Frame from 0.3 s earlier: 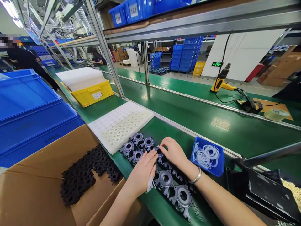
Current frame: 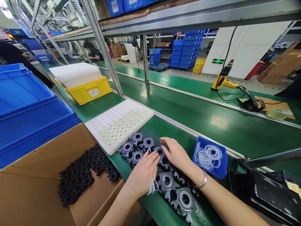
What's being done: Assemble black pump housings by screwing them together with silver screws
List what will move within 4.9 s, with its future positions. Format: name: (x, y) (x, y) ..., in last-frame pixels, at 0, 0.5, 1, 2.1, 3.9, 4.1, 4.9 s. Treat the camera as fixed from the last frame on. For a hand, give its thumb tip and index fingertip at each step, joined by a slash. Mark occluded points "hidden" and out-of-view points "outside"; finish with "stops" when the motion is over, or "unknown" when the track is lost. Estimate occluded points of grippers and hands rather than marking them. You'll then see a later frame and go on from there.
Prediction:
bunch of white O-rings: (153, 186) (154, 185) (156, 181) (167, 191) hidden hidden (173, 190)
left hand: (155, 167)/(162, 158) (156, 167)/(163, 159) (157, 164)/(163, 158) (170, 174)/(177, 166) unknown
right hand: (163, 147)/(159, 142) (170, 154)/(161, 148) (172, 163)/(165, 152) (180, 159)/(181, 162) (177, 187)/(178, 180) (191, 197)/(189, 195) (199, 172)/(201, 176)

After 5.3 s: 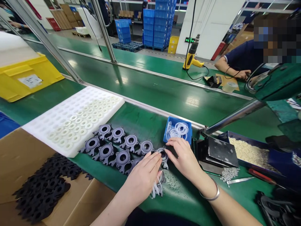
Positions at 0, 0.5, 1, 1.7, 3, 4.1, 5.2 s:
bunch of white O-rings: (158, 186) (159, 189) (154, 183) (83, 195) (98, 174) (88, 185) (104, 186)
white O-ring: hidden hidden hidden (101, 153) (93, 145) stops
left hand: (160, 171)/(166, 160) (163, 172)/(165, 161) (155, 167)/(160, 159) (81, 179)/(88, 164) (97, 158)/(97, 148) (87, 171)/(90, 157) (95, 174)/(108, 158)
right hand: (168, 151)/(166, 147) (176, 157)/(167, 149) (175, 164)/(170, 151) (100, 149)/(107, 153) (101, 145)/(93, 143) (109, 147)/(111, 149) (118, 158)/(104, 156)

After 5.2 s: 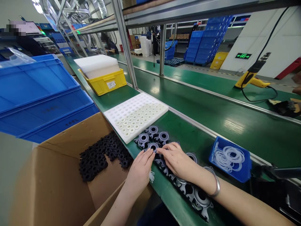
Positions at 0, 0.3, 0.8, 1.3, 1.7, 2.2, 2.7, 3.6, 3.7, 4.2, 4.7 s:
bunch of white O-rings: (151, 176) (155, 172) (157, 180) (161, 192) (163, 192) (168, 190) (177, 201) (175, 213) (177, 214) (186, 208) (197, 217)
left hand: (145, 163)/(156, 154) (153, 158)/(157, 147) (157, 167)/(162, 155) (163, 178)/(171, 169) (164, 176)/(172, 167) (167, 176)/(174, 166) (178, 181)/(182, 166) (178, 194)/(187, 185) (179, 194)/(187, 184) (184, 188)/(191, 179) (196, 200)/(206, 186)
right hand: (167, 158)/(157, 151) (160, 176)/(158, 170) (171, 158)/(176, 161) (171, 155)/(172, 154) (178, 160)/(166, 154) (186, 178)/(177, 165) (190, 176)/(193, 180) (194, 178)/(182, 167) (198, 178)/(186, 166) (205, 206)/(198, 189) (211, 214)/(217, 217)

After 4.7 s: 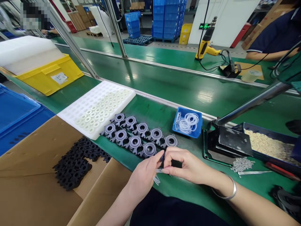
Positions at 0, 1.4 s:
bunch of white O-rings: (157, 178) (160, 195)
white O-ring: (160, 169) (165, 160)
left hand: (158, 166)/(163, 152) (160, 177)/(170, 166)
right hand: (164, 172)/(169, 172) (173, 160)/(163, 153)

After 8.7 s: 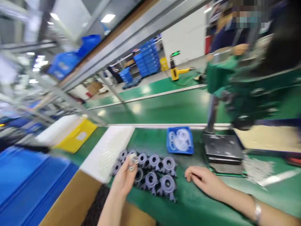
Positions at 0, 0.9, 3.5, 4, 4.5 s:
metal rotors with cream impellers: hidden (131, 165) (118, 163) (118, 163) hidden
metal rotors with cream impellers: hidden hidden hidden (96, 165) (116, 161)

